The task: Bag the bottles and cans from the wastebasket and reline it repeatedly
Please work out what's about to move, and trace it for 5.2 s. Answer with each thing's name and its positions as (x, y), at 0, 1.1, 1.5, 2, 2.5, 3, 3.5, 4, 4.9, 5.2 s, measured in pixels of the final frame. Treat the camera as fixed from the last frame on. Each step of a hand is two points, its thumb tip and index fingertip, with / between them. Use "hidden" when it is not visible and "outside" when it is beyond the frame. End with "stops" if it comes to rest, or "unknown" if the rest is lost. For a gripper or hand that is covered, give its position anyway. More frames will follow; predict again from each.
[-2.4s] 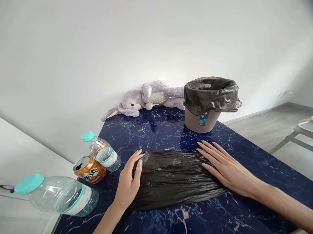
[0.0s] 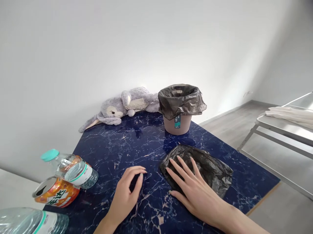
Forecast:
flat black trash bag: (201, 170) (195, 152) stops
left hand: (143, 175)/(147, 173) (136, 176)/(140, 177) (132, 173)/(137, 177) (133, 173)/(138, 181) (133, 173)/(138, 181) (134, 173)/(138, 182) stops
right hand: (172, 191)/(165, 168) (167, 158)/(162, 146) (143, 167)/(139, 157) stops

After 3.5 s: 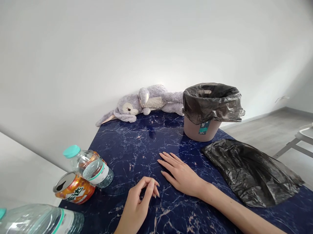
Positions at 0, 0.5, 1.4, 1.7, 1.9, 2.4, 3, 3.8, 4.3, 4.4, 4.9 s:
black bin liner: (213, 103) (213, 103) (213, 103) (213, 103) (213, 103) (213, 103) (213, 103) (213, 103) (213, 103) (213, 103) (207, 105)
right hand: (163, 172)/(157, 161) (163, 173)/(156, 161) (163, 173)/(157, 161) (163, 173)/(157, 161) (163, 173)/(157, 161) (164, 172)/(157, 161) (164, 173)/(157, 161) (163, 174)/(156, 163) (165, 161)/(157, 154) (165, 147)/(157, 140) (196, 102)/(196, 92)

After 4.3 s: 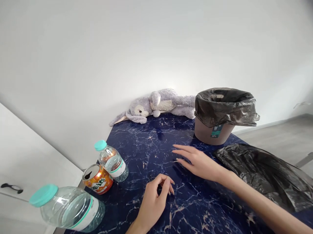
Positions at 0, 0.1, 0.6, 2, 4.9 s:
small taupe wastebasket: (217, 124) (217, 124) (216, 123) (181, 138) (174, 159)
black bin liner: (226, 108) (226, 108) (222, 106) (185, 123) (174, 152)
small clear bottle with teal cap: (113, 162) (113, 162) (113, 162) hidden (113, 134)
left hand: (171, 177)/(175, 187) (171, 177)/(174, 188) (171, 177)/(174, 188) (157, 166)/(159, 173) unknown
right hand: (179, 159)/(171, 151) (181, 144)/(173, 138) (211, 103)/(212, 95) (194, 129)/(194, 129) (103, 141)/(78, 123)

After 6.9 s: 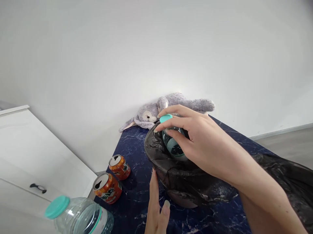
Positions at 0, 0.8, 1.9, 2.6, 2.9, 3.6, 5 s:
small clear bottle with teal cap: (174, 140) (175, 149) (180, 165) (180, 165) (180, 165) (180, 165) hidden
large clear bottle with teal cap: (82, 217) (82, 217) (82, 217) (65, 221) (106, 189) (195, 121) (180, 149)
left hand: (165, 190)/(156, 173) (164, 191)/(157, 172) (159, 183)/(154, 170) (157, 183)/(155, 170) unknown
right hand: (174, 129)/(155, 134) (168, 142)/(160, 148) outside/(42, 230) outside unknown

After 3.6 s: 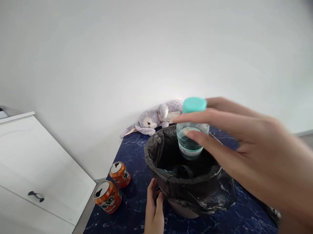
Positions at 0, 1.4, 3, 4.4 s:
large clear bottle with teal cap: (192, 132) (180, 157) (198, 163) (198, 163)
orange soda can: (108, 197) (108, 197) (104, 193) (167, 135)
left hand: (158, 187)/(155, 177) (158, 188)/(158, 182) stops
right hand: (194, 129)/(171, 122) (180, 145)/(171, 165) (99, 205)/(94, 198) (163, 145)/(162, 116)

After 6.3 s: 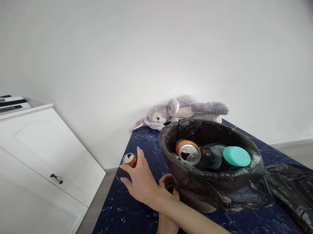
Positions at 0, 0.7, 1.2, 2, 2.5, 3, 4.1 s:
black bin liner: (214, 175) (214, 175) (214, 175) (214, 175) (214, 175) (216, 170) (197, 145)
orange soda can: (131, 162) (128, 160) (201, 95) (198, 125) (200, 128) stops
right hand: (123, 181)/(120, 168) (120, 187)/(115, 168) (185, 137)/(168, 109) (199, 114)/(188, 108) (216, 102)/(209, 110) (207, 114)/(205, 126) (278, 80)/(283, 68)

